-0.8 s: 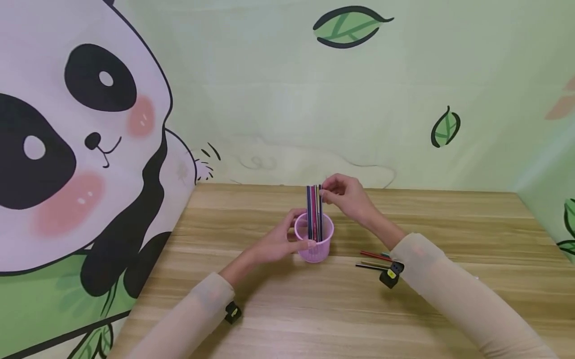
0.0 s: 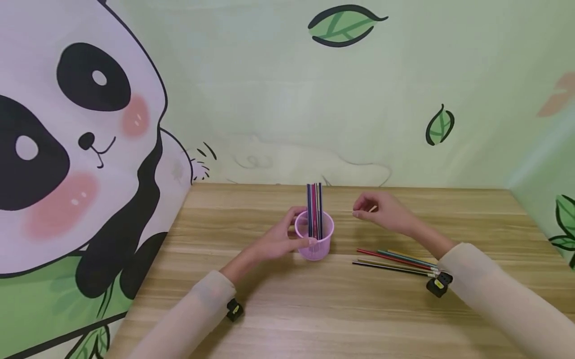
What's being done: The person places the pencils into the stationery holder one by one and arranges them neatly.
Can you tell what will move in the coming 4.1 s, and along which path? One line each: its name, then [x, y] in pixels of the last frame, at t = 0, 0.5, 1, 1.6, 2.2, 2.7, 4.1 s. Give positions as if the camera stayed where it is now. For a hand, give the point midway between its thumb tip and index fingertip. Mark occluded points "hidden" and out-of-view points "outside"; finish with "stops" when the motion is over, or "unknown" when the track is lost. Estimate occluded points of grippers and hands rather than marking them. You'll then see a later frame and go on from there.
yellow pencil: hidden [424, 261] [424, 261] [424, 261] [425, 259] [411, 235] [338, 186]
right hand: [345, 211] [375, 239] [378, 244] [379, 244] [379, 242] [368, 213] [335, 157]

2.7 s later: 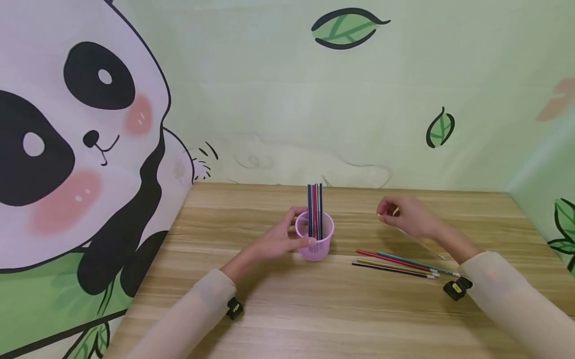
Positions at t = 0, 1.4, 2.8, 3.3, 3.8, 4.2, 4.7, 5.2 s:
yellow pencil: [411, 236] [339, 187] [312, 213] [307, 211] stops
right hand: [369, 214] [337, 158] [310, 190] [307, 196] [321, 202] [344, 214] [363, 235] [369, 246]

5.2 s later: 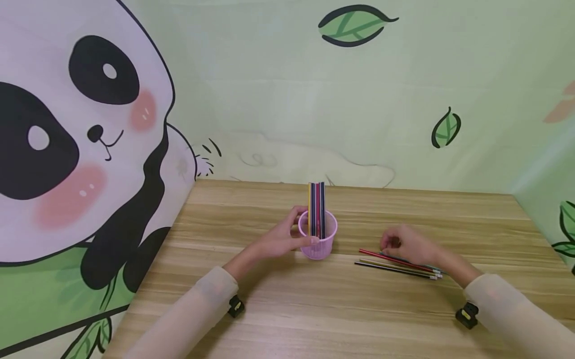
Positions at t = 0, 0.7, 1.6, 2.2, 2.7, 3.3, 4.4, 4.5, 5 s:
teal pencil: [417, 262] [417, 263] [396, 228] [361, 200] [333, 189] [321, 210] [313, 209] stops
right hand: [371, 246] [372, 247] [359, 198] [347, 163] [334, 154] [318, 181] [314, 192] [317, 193] [336, 215]

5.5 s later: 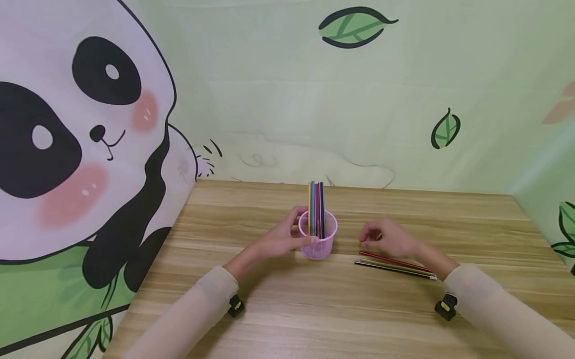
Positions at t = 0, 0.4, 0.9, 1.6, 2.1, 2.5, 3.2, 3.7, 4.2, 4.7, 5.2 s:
red pencil: [398, 261] [398, 261] [401, 263] [402, 244] [384, 207] [359, 190] [331, 200] [326, 209] [323, 212] [328, 211] [328, 211]
right hand: [352, 240] [355, 247] [355, 248] [360, 221] [357, 181] [353, 161] [333, 169] [323, 182] [320, 190] [325, 195] [342, 214]

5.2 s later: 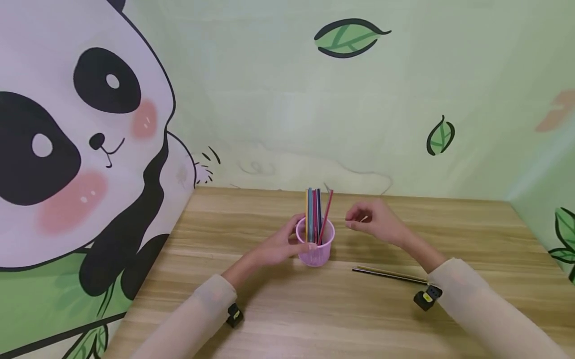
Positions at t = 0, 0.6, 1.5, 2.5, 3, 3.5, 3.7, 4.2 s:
yellow pencil: [394, 274] [394, 274] [399, 270] [370, 211] [346, 188] [327, 205] [324, 209] [321, 215]
right hand: [339, 220] [355, 256] [355, 253] [358, 181] [349, 163] [330, 174] [324, 180] [318, 190]

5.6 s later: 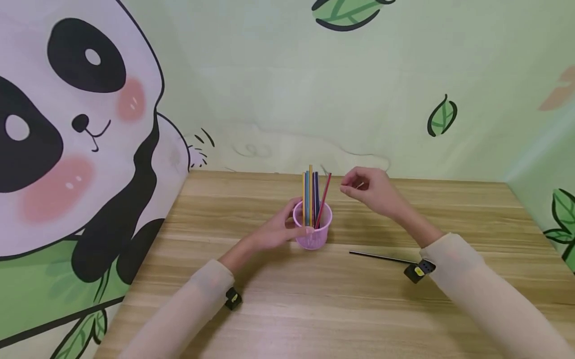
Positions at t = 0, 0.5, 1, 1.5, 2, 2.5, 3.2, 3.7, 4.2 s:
black pencil: [388, 258] [388, 258] [388, 258] [386, 261] [385, 253] [361, 220] [326, 183] [309, 198] [304, 206]
right hand: [335, 188] [344, 231] [346, 246] [347, 246] [346, 233] [341, 182] [328, 148] [313, 165] [305, 178]

